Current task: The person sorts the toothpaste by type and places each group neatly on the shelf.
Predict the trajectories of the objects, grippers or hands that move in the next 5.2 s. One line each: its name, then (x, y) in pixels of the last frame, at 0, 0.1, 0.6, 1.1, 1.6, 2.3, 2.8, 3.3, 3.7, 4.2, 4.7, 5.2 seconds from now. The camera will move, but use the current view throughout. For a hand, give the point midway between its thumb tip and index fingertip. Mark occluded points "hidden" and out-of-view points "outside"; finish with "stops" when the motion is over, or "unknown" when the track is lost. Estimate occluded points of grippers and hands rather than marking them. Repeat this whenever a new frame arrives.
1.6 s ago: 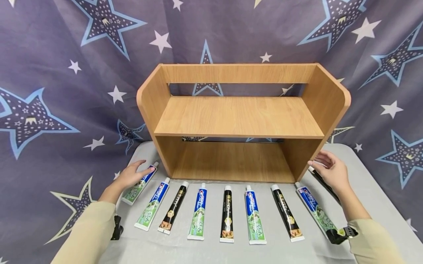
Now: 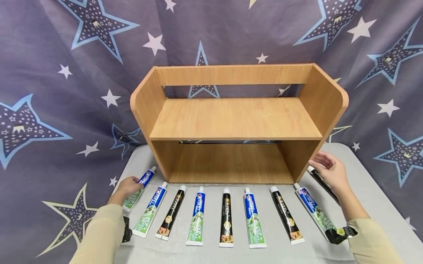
blue and green Crest toothpaste tube: (139, 190) (139, 190) (140, 190) (139, 190) (139, 191) (138, 193) (138, 195) (144, 195) (149, 195) (153, 194) (154, 194) (156, 191)
left hand: (137, 185) (137, 185) (138, 187) (138, 186) (139, 186) (137, 189) (137, 190) (141, 190) (145, 189) (150, 187) (152, 185) (154, 181)

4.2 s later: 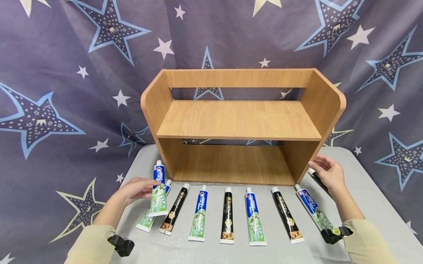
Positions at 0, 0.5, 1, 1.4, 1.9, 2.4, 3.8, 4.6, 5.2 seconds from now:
blue and green Crest toothpaste tube: (159, 189) (160, 188) (162, 184) (163, 180) (165, 172) (171, 156) (184, 119) (188, 115) (192, 116)
left hand: (155, 183) (157, 181) (160, 176) (163, 173) (163, 164) (169, 149) (181, 115) (184, 109) (184, 109)

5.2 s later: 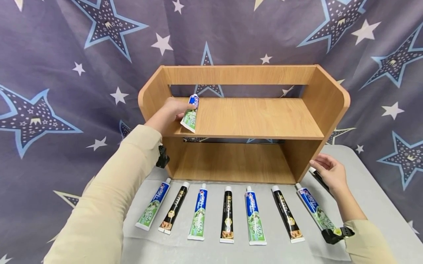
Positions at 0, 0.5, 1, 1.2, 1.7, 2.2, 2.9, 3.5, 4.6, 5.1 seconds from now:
left hand: (183, 107) (183, 109) (182, 110) (180, 109) (178, 107) (179, 110) (170, 122) (167, 147) (163, 180) (158, 187)

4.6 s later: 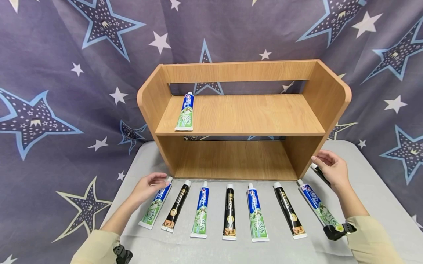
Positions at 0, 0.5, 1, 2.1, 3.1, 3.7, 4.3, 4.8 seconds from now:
blue and green Crest toothpaste tube: (157, 203) (157, 203) (157, 203) (157, 204) (159, 202) (167, 200) (174, 197) (176, 195)
left hand: (164, 178) (160, 185) (157, 191) (156, 197) (158, 197) (166, 193) (173, 191) (176, 189)

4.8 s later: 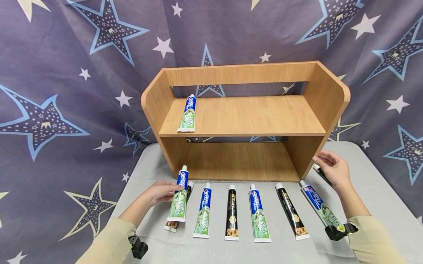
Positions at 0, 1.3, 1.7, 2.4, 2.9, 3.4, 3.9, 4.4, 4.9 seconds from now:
blue and green Crest toothpaste tube: (179, 195) (191, 191) (195, 190) (202, 189) (206, 185) (210, 177) (213, 165) (215, 153) (217, 137)
left hand: (179, 189) (189, 183) (194, 182) (200, 181) (204, 176) (209, 168) (211, 157) (214, 145) (215, 127)

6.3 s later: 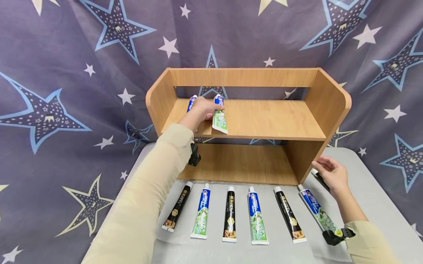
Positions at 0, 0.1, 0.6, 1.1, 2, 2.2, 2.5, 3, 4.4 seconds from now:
left hand: (210, 105) (209, 106) (207, 106) (210, 106) (211, 112) (210, 112) (208, 113) (198, 126) (177, 183)

